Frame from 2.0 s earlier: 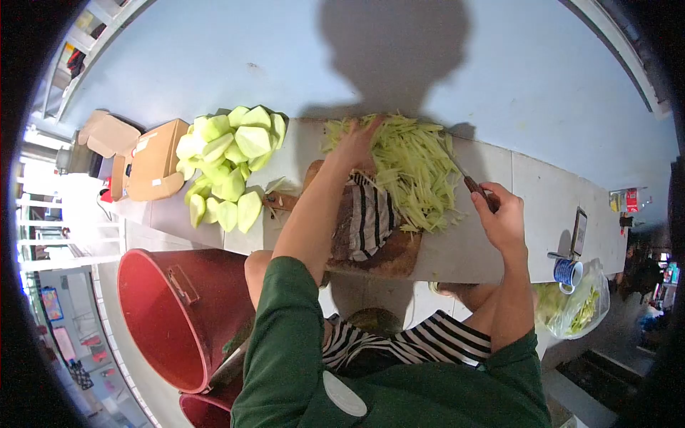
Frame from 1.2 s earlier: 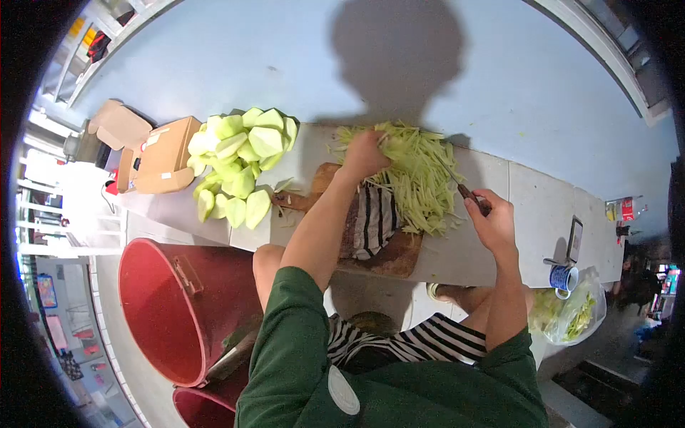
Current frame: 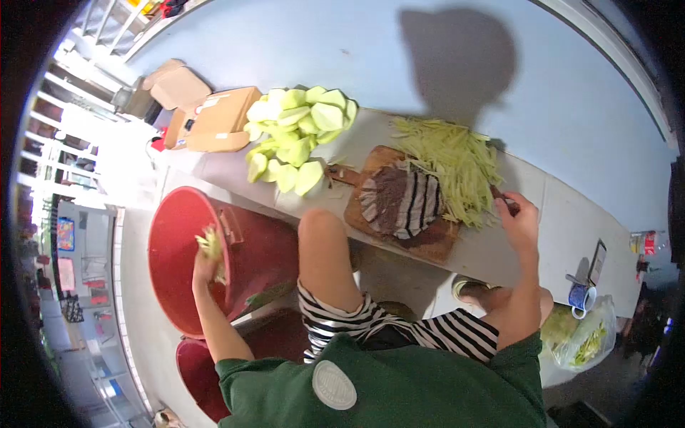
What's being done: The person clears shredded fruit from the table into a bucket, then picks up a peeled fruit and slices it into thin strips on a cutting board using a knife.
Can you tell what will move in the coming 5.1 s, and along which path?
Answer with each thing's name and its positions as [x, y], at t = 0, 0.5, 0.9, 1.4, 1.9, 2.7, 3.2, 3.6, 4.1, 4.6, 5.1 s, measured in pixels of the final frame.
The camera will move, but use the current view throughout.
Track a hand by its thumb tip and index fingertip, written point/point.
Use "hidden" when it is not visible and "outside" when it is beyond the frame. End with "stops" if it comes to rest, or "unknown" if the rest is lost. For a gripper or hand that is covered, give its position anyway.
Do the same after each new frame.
knife with wooden handle: [493, 189] [493, 188] [498, 186] [513, 179] [511, 179] [510, 179] [512, 183] [505, 184] [504, 187] [513, 181] [526, 177]
shredded green fruit: [210, 244] [456, 162] [456, 162] [460, 163] [454, 156] [452, 135] [359, 114] [178, 228] [455, 157] stops
left hand: [217, 251]/[211, 237] [208, 248]/[204, 239] [218, 184]/[217, 186] [450, 208]/[476, 163] [463, 174]/[473, 139] [456, 133]/[457, 113] [363, 116]/[357, 104] [179, 223]/[172, 213] [209, 254]/[207, 247] [421, 207]/[423, 165] [479, 204]/[494, 162]
right hand: [498, 201]/[503, 197] [499, 202]/[503, 198] [503, 199]/[508, 196] [518, 193]/[523, 191] [517, 194]/[523, 190] [518, 195]/[523, 191] [518, 196]/[523, 193] [512, 199]/[517, 196] [510, 200]/[515, 197] [519, 196]/[524, 194] [532, 193]/[536, 191]

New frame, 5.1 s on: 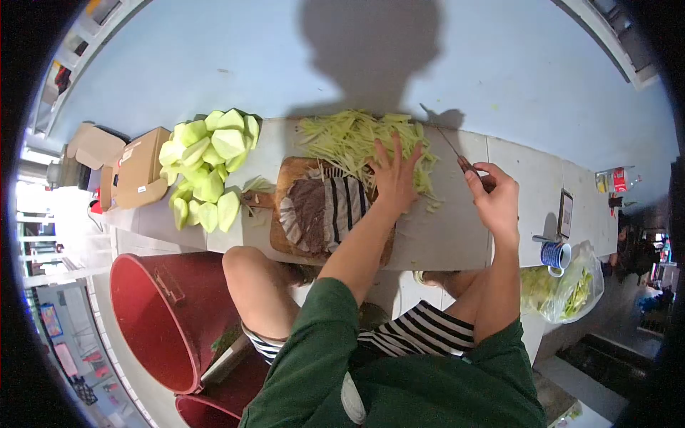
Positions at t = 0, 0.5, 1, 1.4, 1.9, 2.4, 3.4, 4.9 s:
knife with wooden handle: [459, 157] [459, 158] [456, 161] [448, 165] [438, 172] [448, 169] [447, 166] [451, 164]
shredded green fruit: [377, 148] [381, 139] [374, 126] [208, 178] [154, 295] [384, 150] stops
striped and brown cloth: [324, 212] [324, 212] [324, 212] [324, 212] [324, 212] [324, 212] [336, 207] [354, 141]
left hand: [414, 192]/[421, 144] [403, 151]/[407, 138] [383, 131]/[377, 109] [219, 179]/[205, 164] [157, 294]/[154, 287] [158, 311]/[146, 290] [323, 182]/[315, 175] [351, 123]/[349, 112]
right hand: [469, 175]/[475, 170] [470, 175]/[475, 169] [465, 176]/[472, 169] [458, 178]/[463, 174] [448, 185]/[455, 179] [459, 184]/[465, 179] [459, 183]/[466, 176] [464, 178]/[469, 171]

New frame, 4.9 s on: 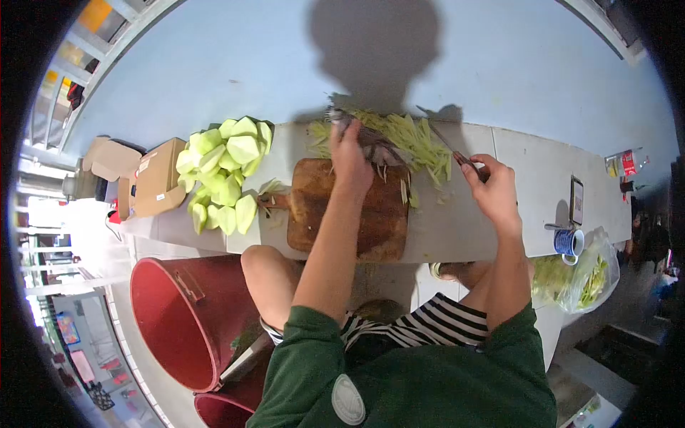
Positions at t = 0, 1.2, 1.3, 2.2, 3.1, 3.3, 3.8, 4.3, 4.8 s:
shredded green fruit: [401, 139] [401, 139] [401, 139] [396, 139] [373, 116] [340, 109] [135, 296] [397, 144] [397, 144]
striped and brown cloth: [362, 139] [359, 198] [356, 207] stops
left hand: [357, 122]/[354, 112] [340, 211]/[330, 201] [334, 227]/[309, 218] [389, 157]/[377, 115] [377, 125]/[359, 101] [345, 128]/[328, 106] [138, 285]/[129, 277] [199, 319]/[194, 313] [160, 271]/[151, 268]

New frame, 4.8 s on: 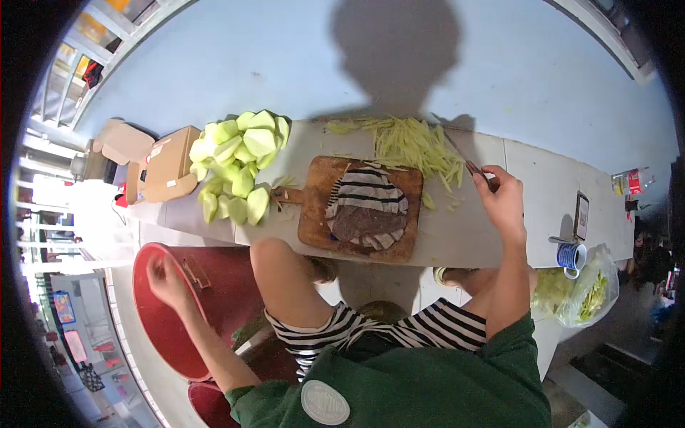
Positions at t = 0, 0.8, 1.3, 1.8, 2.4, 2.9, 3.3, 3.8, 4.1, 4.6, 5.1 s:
shredded green fruit: [413, 147] [420, 143] [427, 142] [431, 146] [301, 143] [155, 299] [439, 160] stops
left hand: [167, 256]/[159, 252] [412, 145]/[379, 115] [441, 162]/[421, 122] [427, 151]/[423, 129] [316, 133]/[305, 121] [149, 289]/[144, 286] [167, 291]/[165, 287] [364, 175]/[356, 158] [388, 167]/[382, 151] [354, 149]/[344, 145] [431, 154]/[420, 146]

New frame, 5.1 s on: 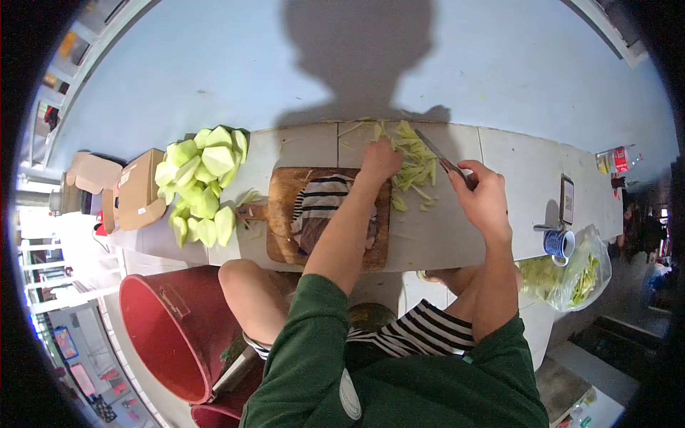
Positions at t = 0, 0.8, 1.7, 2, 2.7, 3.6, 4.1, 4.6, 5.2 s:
knife with wooden handle: [439, 157] [447, 155] [449, 154] [451, 156] [434, 168] [462, 151] [463, 150] [466, 150] [458, 151]
shredded green fruit: [409, 160] [412, 157] [415, 168] [368, 127] [176, 336] [426, 178] [402, 126] [387, 136] [391, 143]
left hand: [398, 153]/[385, 145] [412, 173]/[401, 121] [412, 165]/[411, 156] [368, 130]/[363, 115] [177, 327]/[176, 321] [433, 236]/[451, 209] [429, 156]/[429, 135] [386, 148]/[390, 133] [395, 163]/[385, 133]
right hand: [453, 175]/[460, 169] [460, 172]/[467, 167] [462, 171]/[469, 166] [463, 171]/[469, 166] [447, 181]/[454, 175] [475, 168]/[482, 164] [477, 167]/[483, 164] [479, 169]/[485, 164] [472, 167]/[479, 165]

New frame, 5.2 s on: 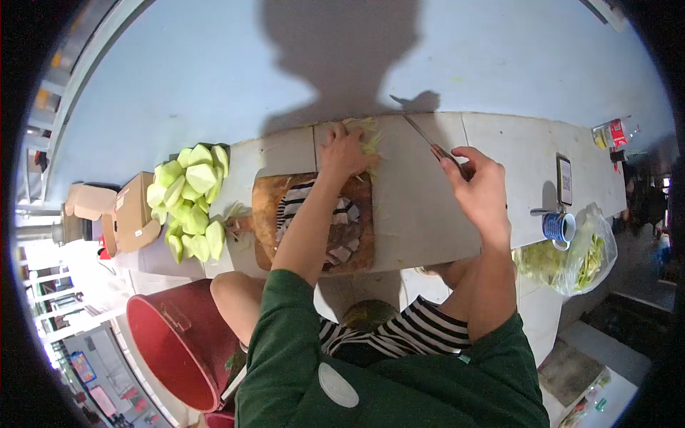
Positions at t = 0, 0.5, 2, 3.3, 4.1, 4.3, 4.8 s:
knife with wooden handle: [430, 143] [428, 144] [423, 150] [383, 180] [312, 247] [312, 244] [368, 175]
shredded green fruit: [366, 141] [374, 148] [394, 155] hidden hidden hidden hidden
peeled green fruit piece: [215, 239] [215, 239] [215, 239] [215, 239] [216, 234] [222, 237] [228, 215]
left hand: [374, 160]/[361, 130] [374, 162]/[377, 123] [386, 168]/[389, 155] [177, 346]/[175, 343] [222, 241]/[206, 227] [231, 247]/[207, 232] [244, 230]/[222, 204]
right hand: [447, 160]/[455, 156] [445, 162]/[453, 156] [439, 167]/[448, 159] [400, 192]/[407, 185] [329, 263]/[334, 244] [328, 261]/[334, 243] [380, 187]/[389, 181]

